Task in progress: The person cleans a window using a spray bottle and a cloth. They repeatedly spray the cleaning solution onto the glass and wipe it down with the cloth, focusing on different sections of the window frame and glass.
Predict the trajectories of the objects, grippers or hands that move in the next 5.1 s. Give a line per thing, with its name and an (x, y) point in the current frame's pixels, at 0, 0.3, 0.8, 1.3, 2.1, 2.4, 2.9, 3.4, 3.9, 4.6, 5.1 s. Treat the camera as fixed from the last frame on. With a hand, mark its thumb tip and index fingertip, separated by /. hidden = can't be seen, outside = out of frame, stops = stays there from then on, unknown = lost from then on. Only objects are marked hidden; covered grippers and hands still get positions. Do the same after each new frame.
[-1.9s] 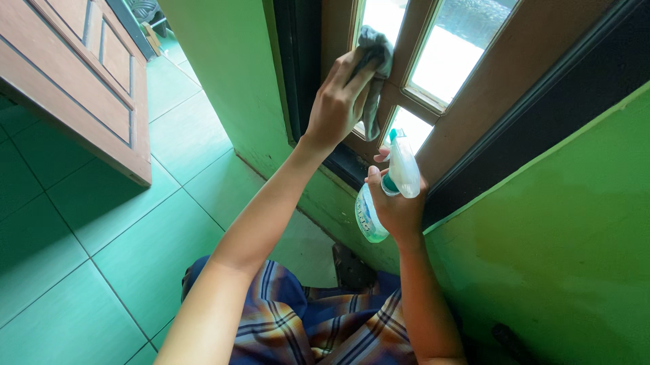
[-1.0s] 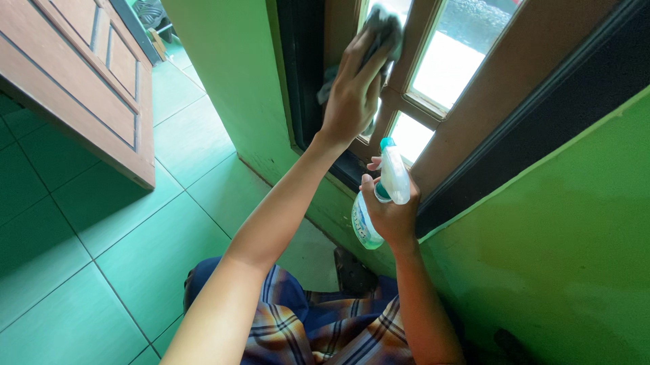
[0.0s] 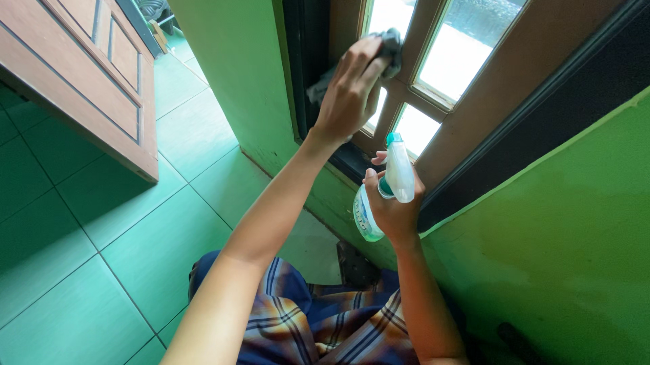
gray cloth: (378, 56) (382, 27) (379, 39) (386, 37) (384, 55) (375, 58) (379, 59) (380, 71) (302, 136) (292, 159) (292, 156)
spray bottle with teal nozzle: (384, 188) (388, 187) (386, 188) (385, 189) (381, 189) (381, 190) (380, 191) (379, 190) (383, 186) (387, 180) (373, 168)
left hand: (380, 71)/(388, 53) (384, 53)/(394, 29) (381, 82)/(391, 42) (387, 36)/(378, 9) (378, 70)/(388, 43) (372, 47)/(378, 24) (370, 68)/(377, 48) (380, 77)/(385, 57) (291, 120)/(294, 107) (275, 144)/(277, 134) (270, 139)/(273, 130)
right hand: (368, 172)/(379, 155) (373, 173)/(383, 155) (371, 174)/(382, 153) (368, 175)/(379, 156) (366, 176)/(376, 157) (365, 177)/(374, 158) (365, 177)/(375, 157) (363, 177)/(372, 160) (369, 170)/(380, 154) (374, 164)/(385, 146) (359, 157)/(364, 138)

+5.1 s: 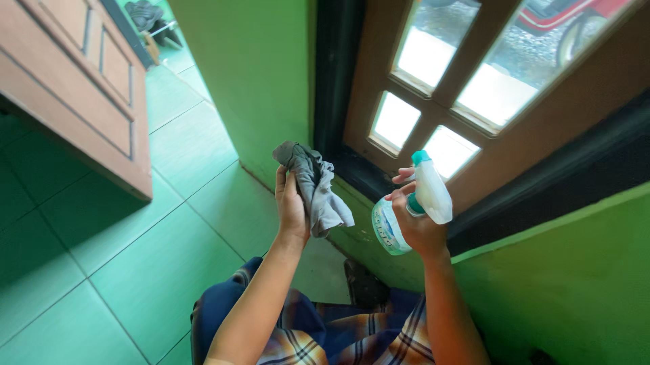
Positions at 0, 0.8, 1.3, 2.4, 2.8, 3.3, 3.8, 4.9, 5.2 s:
gray cloth: (315, 187) (271, 181) (294, 179) (320, 182) (337, 181) (338, 183) (340, 184) (376, 130) (387, 115)
spray bottle with teal nozzle: (411, 204) (342, 200) (376, 198) (381, 203) (404, 220) (406, 226) (409, 225) stops
left hand: (292, 169)/(294, 159) (248, 171)/(245, 161) (272, 164)/(273, 156) (301, 166)/(302, 156) (324, 173)/(323, 160) (326, 175)/(326, 165) (329, 175)/(328, 163) (398, 156)/(386, 127) (405, 150)/(399, 118)
right hand: (395, 191)/(400, 172) (325, 194)/(326, 163) (360, 181)/(369, 166) (370, 187)/(381, 173) (393, 203)/(404, 190) (398, 207)/(412, 199) (398, 207)/(412, 197) (397, 214)/(410, 201) (397, 213)/(409, 201)

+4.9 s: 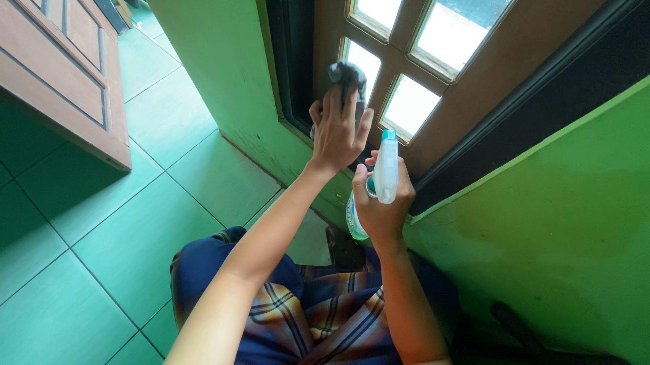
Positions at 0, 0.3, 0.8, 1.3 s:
gray cloth: (345, 86) (354, 68) (342, 94) (341, 104)
spray bottle with teal nozzle: (374, 185) (373, 185) (376, 175) (387, 171)
left hand: (369, 114)/(355, 83) (373, 105)/(367, 72) (350, 117)/(352, 96) (350, 129)/(356, 104)
right hand: (361, 169)/(373, 156) (360, 169)/(372, 156) (361, 160)/(372, 142) (367, 158)/(375, 138)

